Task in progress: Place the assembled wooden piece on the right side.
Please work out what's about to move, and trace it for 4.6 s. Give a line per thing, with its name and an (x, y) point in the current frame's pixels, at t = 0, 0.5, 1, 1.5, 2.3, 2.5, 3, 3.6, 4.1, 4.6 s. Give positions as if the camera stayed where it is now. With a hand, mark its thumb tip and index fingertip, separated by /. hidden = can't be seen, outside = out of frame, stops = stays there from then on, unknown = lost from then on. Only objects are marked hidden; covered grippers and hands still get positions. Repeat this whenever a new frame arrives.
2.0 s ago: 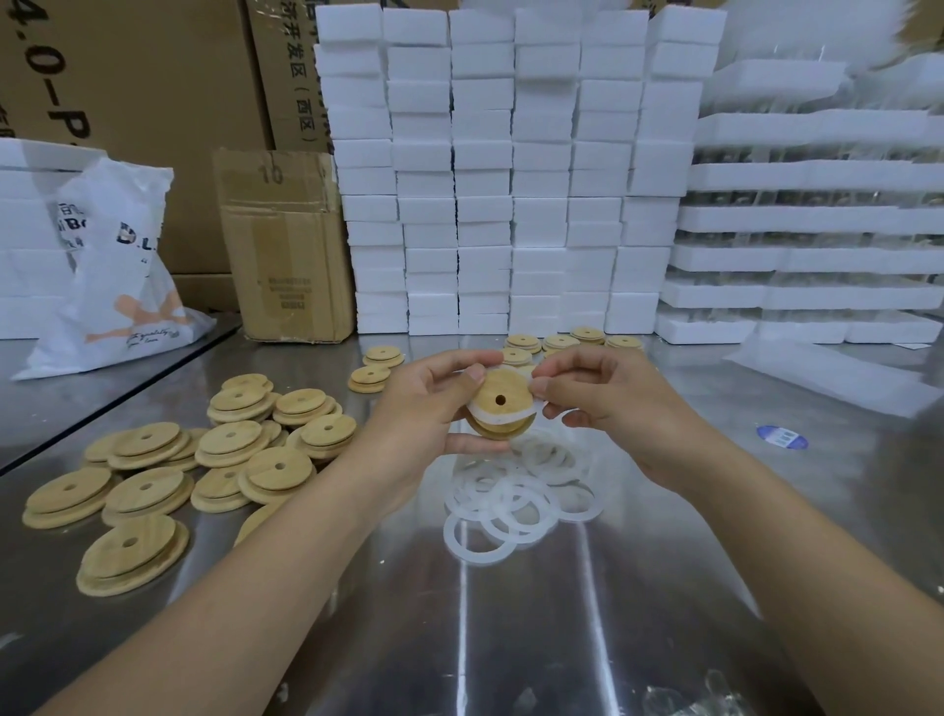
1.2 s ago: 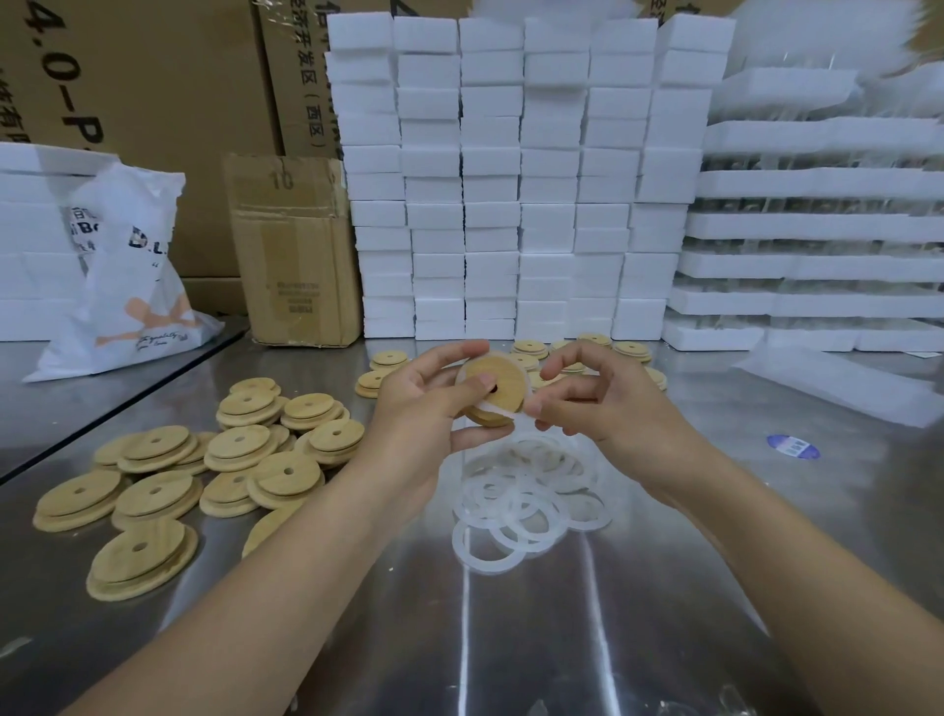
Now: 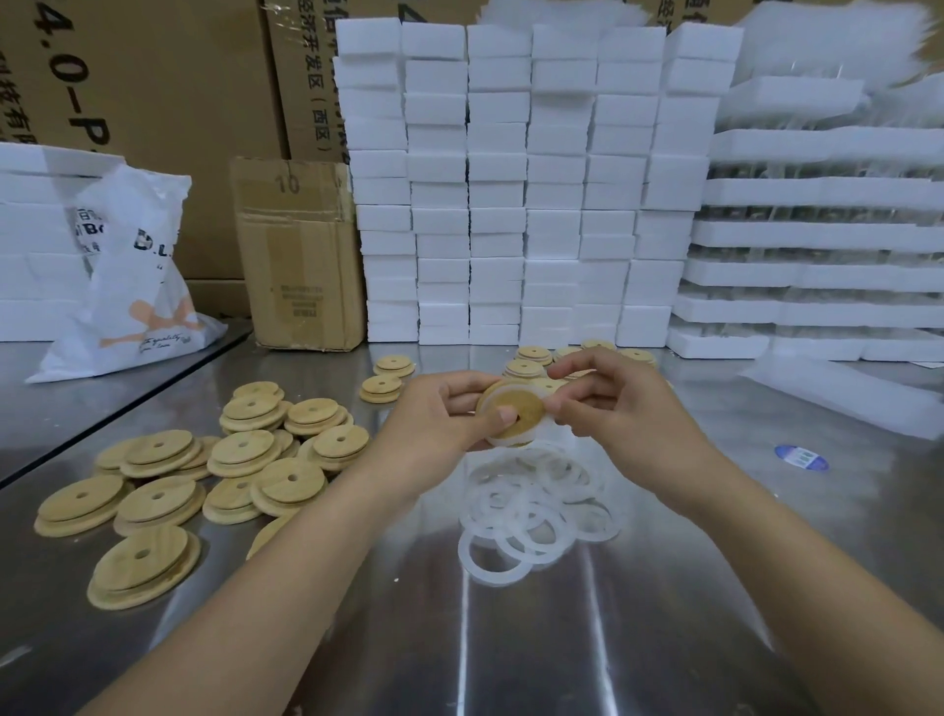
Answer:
round wooden lid: (512, 412) (502, 393) (502, 416) (499, 421) (499, 409) (501, 415) (480, 395) (517, 400) stops
translucent plastic ring: (515, 412) (505, 395) (507, 414) (503, 420) (503, 406) (504, 409) (480, 395) (517, 400) (523, 390) (519, 391)
left hand: (513, 410)/(516, 392) (499, 394)/(497, 373) (508, 401)/(509, 383) (506, 397)/(512, 389) (499, 377)/(503, 379) (512, 391)/(516, 390) (480, 364)/(484, 364) (505, 418)/(504, 391) (522, 417)/(510, 389) (525, 412)/(511, 385)
right hand: (546, 401)/(550, 378) (535, 403)/(550, 387) (544, 406)/(553, 387) (535, 409)/(552, 399) (520, 411)/(535, 382) (530, 407)/(545, 374) (535, 407)/(548, 391) (525, 415)/(528, 389) (537, 400)/(540, 369) (538, 399)/(547, 386)

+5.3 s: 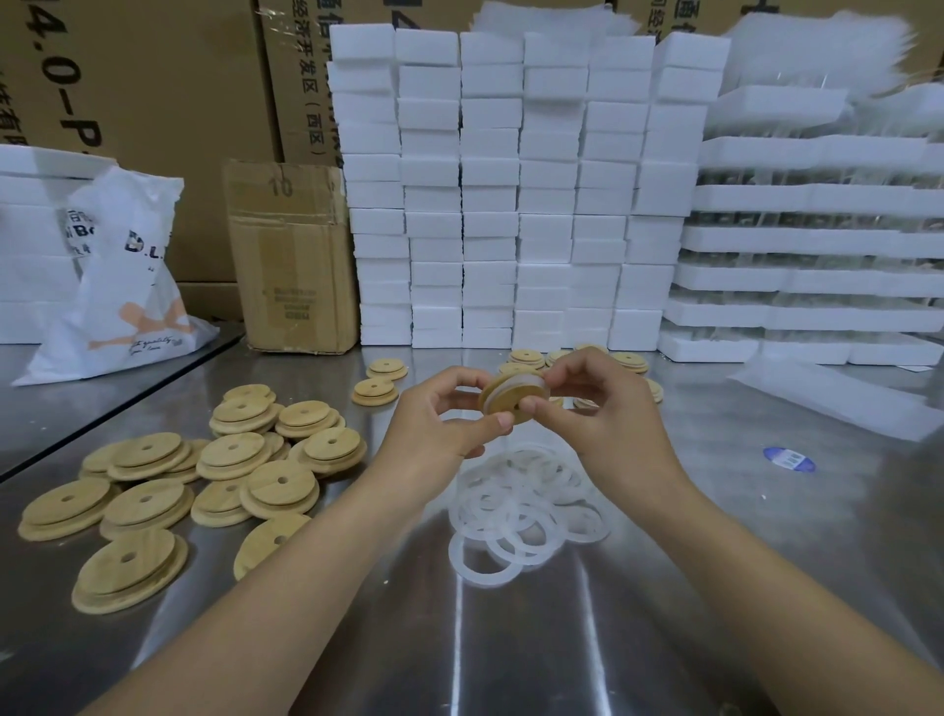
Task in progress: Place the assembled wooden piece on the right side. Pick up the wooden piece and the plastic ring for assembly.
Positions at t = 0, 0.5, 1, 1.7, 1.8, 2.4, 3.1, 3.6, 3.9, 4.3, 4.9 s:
round wooden lid: (515, 397) (516, 398) (516, 400) (519, 402) (519, 401) (548, 407) (605, 410) (605, 410) (605, 410) (605, 410) hidden
translucent plastic ring: (515, 393) (516, 393) (516, 395) (519, 402) (519, 401) (548, 410) hidden hidden hidden hidden hidden
round wooden lid: (332, 447) (332, 447) (332, 447) (332, 447) (332, 447) (332, 447) (332, 447) (324, 441) (374, 449) (445, 460) (450, 425)
translucent plastic ring: hidden hidden hidden hidden hidden hidden hidden hidden hidden (550, 469) (537, 406)
left hand: (513, 415)/(500, 388) (517, 410)/(510, 381) (516, 412)/(512, 380) (508, 402)/(510, 382) (509, 403)/(510, 382) (483, 396)/(489, 383) (468, 404)/(485, 403) (410, 447)/(416, 425) (440, 433)/(454, 415) (466, 463)/(458, 433) (458, 458)/(460, 397)
right hand: (525, 401)/(549, 387) (523, 400)/(548, 386) (525, 401)/(540, 377) (549, 374)/(546, 383) (551, 374)/(547, 386) (568, 394)/(576, 388) (599, 435)/(598, 430) (564, 444)/(563, 450) (553, 452)/(543, 450) (550, 457)/(553, 453) (541, 403)/(556, 409)

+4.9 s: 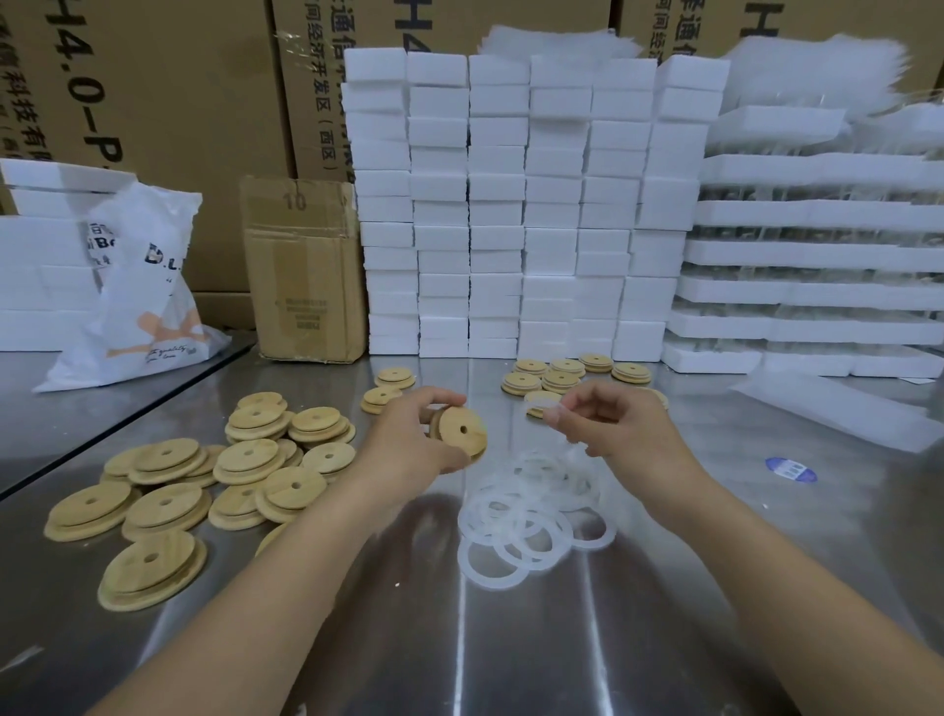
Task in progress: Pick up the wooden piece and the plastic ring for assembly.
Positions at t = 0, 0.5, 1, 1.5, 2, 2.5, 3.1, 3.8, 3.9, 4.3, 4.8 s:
round wooden lid: (460, 433) (497, 452) (509, 467) (516, 467) (529, 455) (532, 454) (528, 459) (523, 456) (522, 456) (518, 429) (523, 421)
translucent plastic ring: (543, 415) (525, 443) (530, 460) (537, 465) (528, 452) (532, 451) (529, 456) (522, 450) (521, 450) (518, 423) (521, 413)
left hand: (466, 466)/(468, 405) (485, 435)/(494, 431) (492, 422)/(506, 447) (506, 426)/(518, 443) (513, 427)/(533, 429) (520, 464)/(535, 423) (520, 448)/(534, 425) (509, 433)/(533, 423) (508, 432)/(530, 423) (506, 403)/(521, 388) (506, 395)/(519, 373)
right hand: (547, 412)/(561, 418) (524, 425)/(535, 434) (515, 432)/(524, 444) (522, 431)/(532, 452) (530, 414)/(515, 420) (532, 416)/(526, 423) (528, 420)/(540, 431) (531, 412)/(535, 426) (531, 412)/(537, 428) (535, 386)/(539, 402) (540, 380)/(544, 393)

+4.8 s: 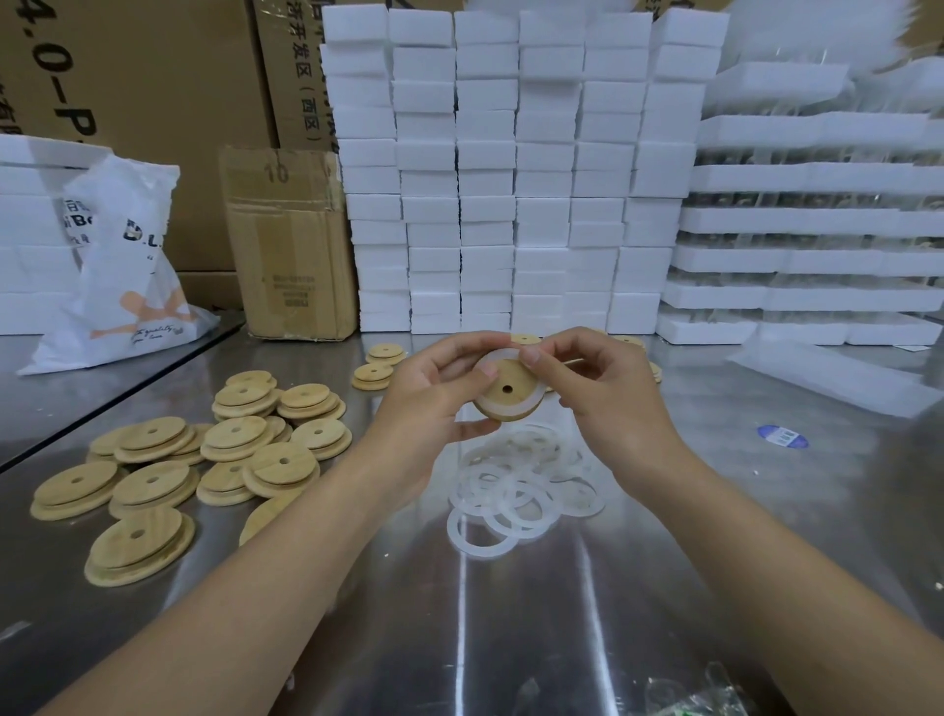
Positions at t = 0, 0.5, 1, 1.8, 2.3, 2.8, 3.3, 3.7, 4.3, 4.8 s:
round wooden lid: (507, 388) (503, 390) (498, 383) (482, 373) (481, 372) (481, 376) (473, 371) (497, 370) (525, 369) (547, 385)
translucent plastic ring: (509, 384) (506, 389) (501, 385) (487, 380) (484, 380) (479, 380) (471, 376) (496, 373) (523, 370) (544, 385)
left hand: (493, 366)/(507, 343) (490, 369)/(505, 348) (482, 366)/(496, 348) (462, 363)/(469, 343) (462, 360)/(469, 340) (461, 361)/(465, 342) (451, 356)/(448, 336) (476, 352)/(473, 331) (497, 368)/(487, 357) (518, 396)/(509, 392)
right hand: (528, 350)/(532, 362) (528, 354)/(533, 372) (531, 358)/(528, 375) (515, 370)/(515, 390) (504, 380)/(508, 399) (493, 397)/(503, 428) (486, 400)/(486, 414) (479, 413)/(483, 424) (515, 374)/(515, 368) (537, 353)/(532, 364)

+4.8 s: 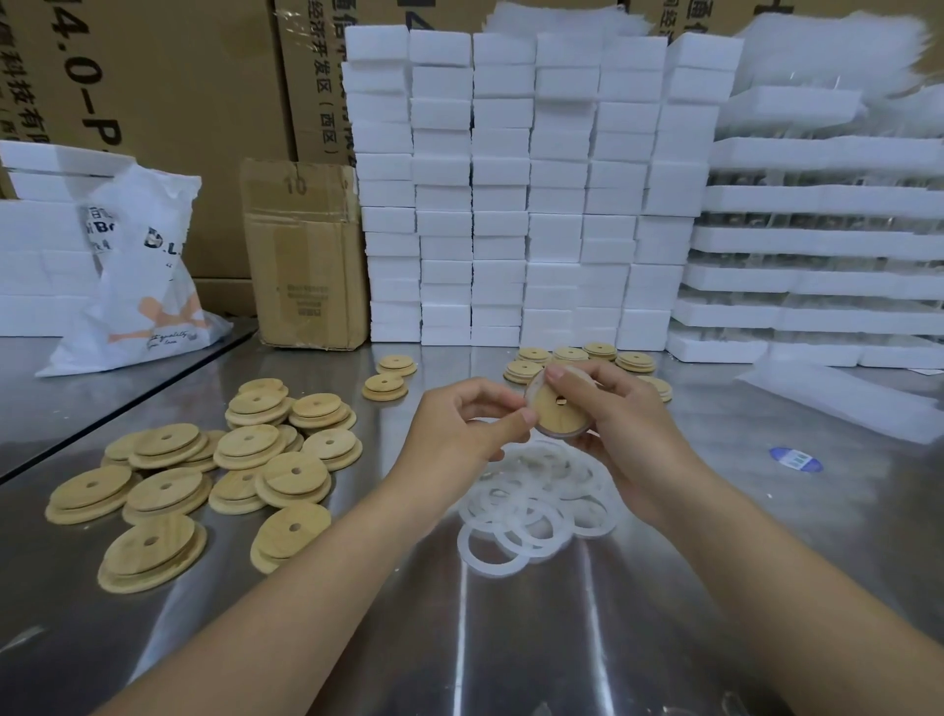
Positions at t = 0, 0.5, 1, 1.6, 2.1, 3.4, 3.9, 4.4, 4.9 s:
round wooden lid: (561, 402) (549, 405) (545, 411) (531, 426) (536, 421) (543, 401) (542, 405) (535, 417) (536, 417)
translucent plastic ring: (558, 402) (546, 404) (545, 402) (533, 419) (535, 413) (541, 394) (541, 398) (535, 408) (536, 408)
left hand: (531, 412)/(522, 407) (512, 385)/(517, 397) (511, 391)/(513, 397) (501, 384)/(510, 395) (502, 381)/(511, 386) (513, 400)/(511, 389) (510, 398)/(512, 388) (513, 412)/(503, 415) (515, 413)/(501, 415)
right hand: (551, 370)/(546, 380) (542, 371)/(535, 383) (532, 383)/(531, 381) (521, 420)/(514, 391) (525, 413)/(517, 387) (526, 397)/(531, 372) (522, 401)/(528, 376) (519, 414)/(523, 384) (525, 413)/(529, 383)

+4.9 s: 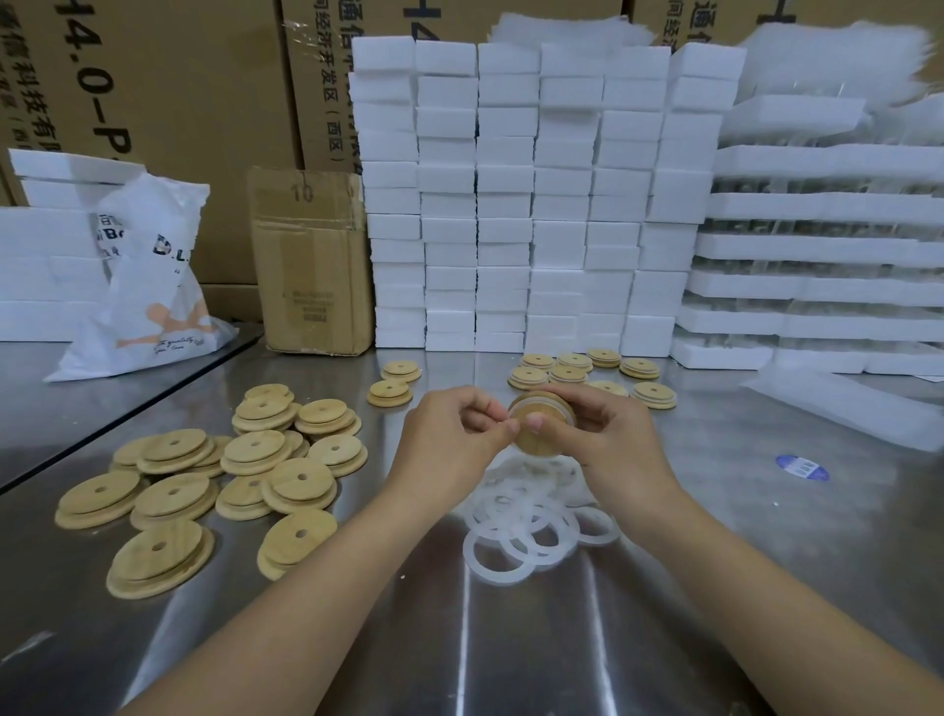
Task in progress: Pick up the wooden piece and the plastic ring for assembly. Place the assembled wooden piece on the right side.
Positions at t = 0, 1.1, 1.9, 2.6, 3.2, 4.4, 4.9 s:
round wooden lid: (541, 424) (546, 409) (541, 425) (640, 441) (572, 421) stops
round wooden lid: (336, 453) (336, 453) (336, 453) (344, 450) (449, 453) (475, 414) (518, 411)
translucent plastic ring: hidden hidden hidden hidden (563, 467) (547, 411) (531, 412)
left hand: (520, 420)/(506, 422) (515, 394)/(514, 399) (522, 417)/(523, 421) (408, 436)/(406, 417) (438, 456)/(453, 436) (473, 419)/(471, 383) (493, 395)/(506, 380)
right hand: (530, 420)/(535, 390) (548, 395)/(537, 378) (512, 456)/(535, 391) (604, 449)/(635, 421) (569, 452)/(564, 432) (566, 393)/(564, 393) (549, 389)/(546, 389)

